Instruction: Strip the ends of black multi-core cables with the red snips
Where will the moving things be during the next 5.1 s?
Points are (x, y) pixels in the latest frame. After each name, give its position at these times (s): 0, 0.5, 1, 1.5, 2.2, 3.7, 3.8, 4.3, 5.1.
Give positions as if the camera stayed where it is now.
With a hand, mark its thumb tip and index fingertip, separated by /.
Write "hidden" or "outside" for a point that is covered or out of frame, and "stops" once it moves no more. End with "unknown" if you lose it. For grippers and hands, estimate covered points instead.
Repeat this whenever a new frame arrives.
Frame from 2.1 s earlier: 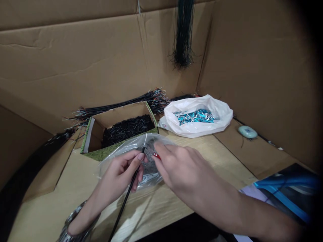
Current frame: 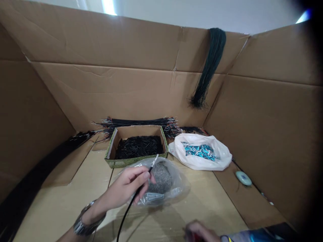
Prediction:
black multi-core cable: (134, 196) (146, 183) (141, 167) (140, 165) (138, 170) (138, 164) (138, 162) (139, 171) (144, 171)
red snips: hidden (175, 167) (164, 156) (166, 152) (168, 145) (169, 154) (169, 153) (168, 145) (168, 148)
left hand: (151, 172)/(153, 185) (161, 178)/(154, 196) (151, 164)/(156, 162) (151, 163)/(153, 159) (146, 153)/(147, 161) (146, 159)/(148, 163) (146, 159)/(148, 163) (146, 153)/(146, 165) (152, 155)/(149, 168)

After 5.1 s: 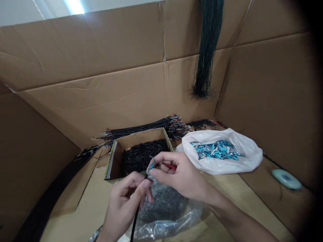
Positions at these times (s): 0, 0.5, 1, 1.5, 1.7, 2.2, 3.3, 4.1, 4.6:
black multi-core cable: (138, 208) (139, 209) (134, 206) (135, 208) (132, 212) (131, 213) (136, 213) (136, 202) (128, 217)
red snips: (168, 166) (165, 166) (165, 169) (166, 170) (168, 172) (171, 168) (166, 166) (168, 173) (192, 168)
left hand: (148, 179)/(148, 197) (151, 182)/(151, 209) (140, 176)/(148, 182) (144, 176)/(142, 199) (145, 179)/(140, 202) (145, 179)/(148, 194) (146, 177)/(153, 194) (146, 178)/(151, 190) (135, 188)/(144, 193)
right hand: (148, 173)/(151, 174) (150, 178)/(151, 174) (152, 176)/(148, 176) (151, 177)/(146, 169) (154, 181)/(146, 178) (155, 180)/(148, 178) (151, 170)/(151, 174) (151, 180)/(150, 173) (181, 171)/(176, 166)

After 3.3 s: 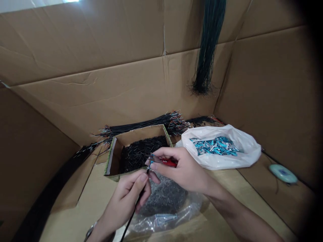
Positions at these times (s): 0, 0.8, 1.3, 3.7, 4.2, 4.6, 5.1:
black multi-core cable: (136, 207) (136, 196) (128, 211) hidden (140, 202) (140, 195) (139, 188)
red snips: (166, 161) (167, 168) (191, 163) hidden (181, 196) (170, 183) (174, 172)
left hand: (146, 172)/(153, 189) (146, 173)/(150, 185) (135, 183)/(144, 187) unknown
right hand: (151, 165)/(151, 169) (151, 175)/(149, 168) (181, 166)/(175, 161) unknown

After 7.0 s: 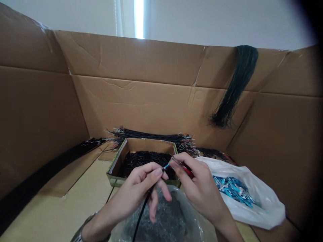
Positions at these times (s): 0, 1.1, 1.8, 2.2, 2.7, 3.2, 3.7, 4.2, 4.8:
black multi-core cable: (147, 198) (146, 177) (147, 180) (147, 182) (155, 178) (149, 176) (148, 182) stops
red snips: (184, 169) (184, 174) (176, 184) (168, 191) (194, 169) (190, 174) (187, 188) (191, 187) (191, 187)
left hand: (164, 169)/(167, 181) (157, 168)/(158, 179) (160, 172)/(161, 180) (159, 168)/(157, 181) (161, 176)/(164, 187) (159, 173)/(160, 183) (162, 180)/(162, 189) stops
right hand: (173, 165)/(170, 170) (166, 167)/(165, 174) (172, 177)/(167, 174) (165, 183)/(161, 181) (175, 160)/(184, 181) (178, 176)/(172, 167) (178, 186)/(177, 195) (179, 186)/(174, 187) (178, 186)/(172, 184)

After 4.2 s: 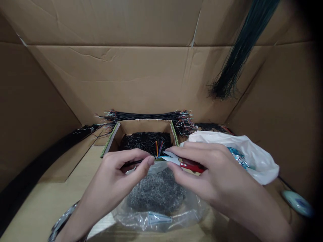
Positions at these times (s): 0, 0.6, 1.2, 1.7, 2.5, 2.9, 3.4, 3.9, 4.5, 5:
black multi-core cable: (139, 162) (140, 162) (142, 163) (143, 163) (142, 162) (161, 177) (159, 199) (128, 180) (137, 171) (141, 172)
red snips: (185, 163) (185, 163) (186, 165) (184, 167) (193, 163) (202, 185) (201, 197) (182, 205) (181, 172) (188, 161)
left hand: (154, 159)/(155, 169) (154, 159)/(154, 170) (156, 163)/(158, 169) (157, 163)/(159, 167) (155, 159)/(154, 174) (163, 174)/(160, 205) (161, 191)/(160, 226) (143, 173)/(149, 187) (151, 169)/(154, 180) (147, 173)/(153, 179)
right hand: (172, 164)/(166, 166) (171, 164)/(165, 163) (172, 164)/(182, 176) (171, 167)/(174, 174) (174, 165)/(172, 158) (169, 192)/(170, 187) (156, 228)/(173, 207) (151, 179)/(141, 180) (165, 172)/(162, 170) (162, 161)/(182, 176)

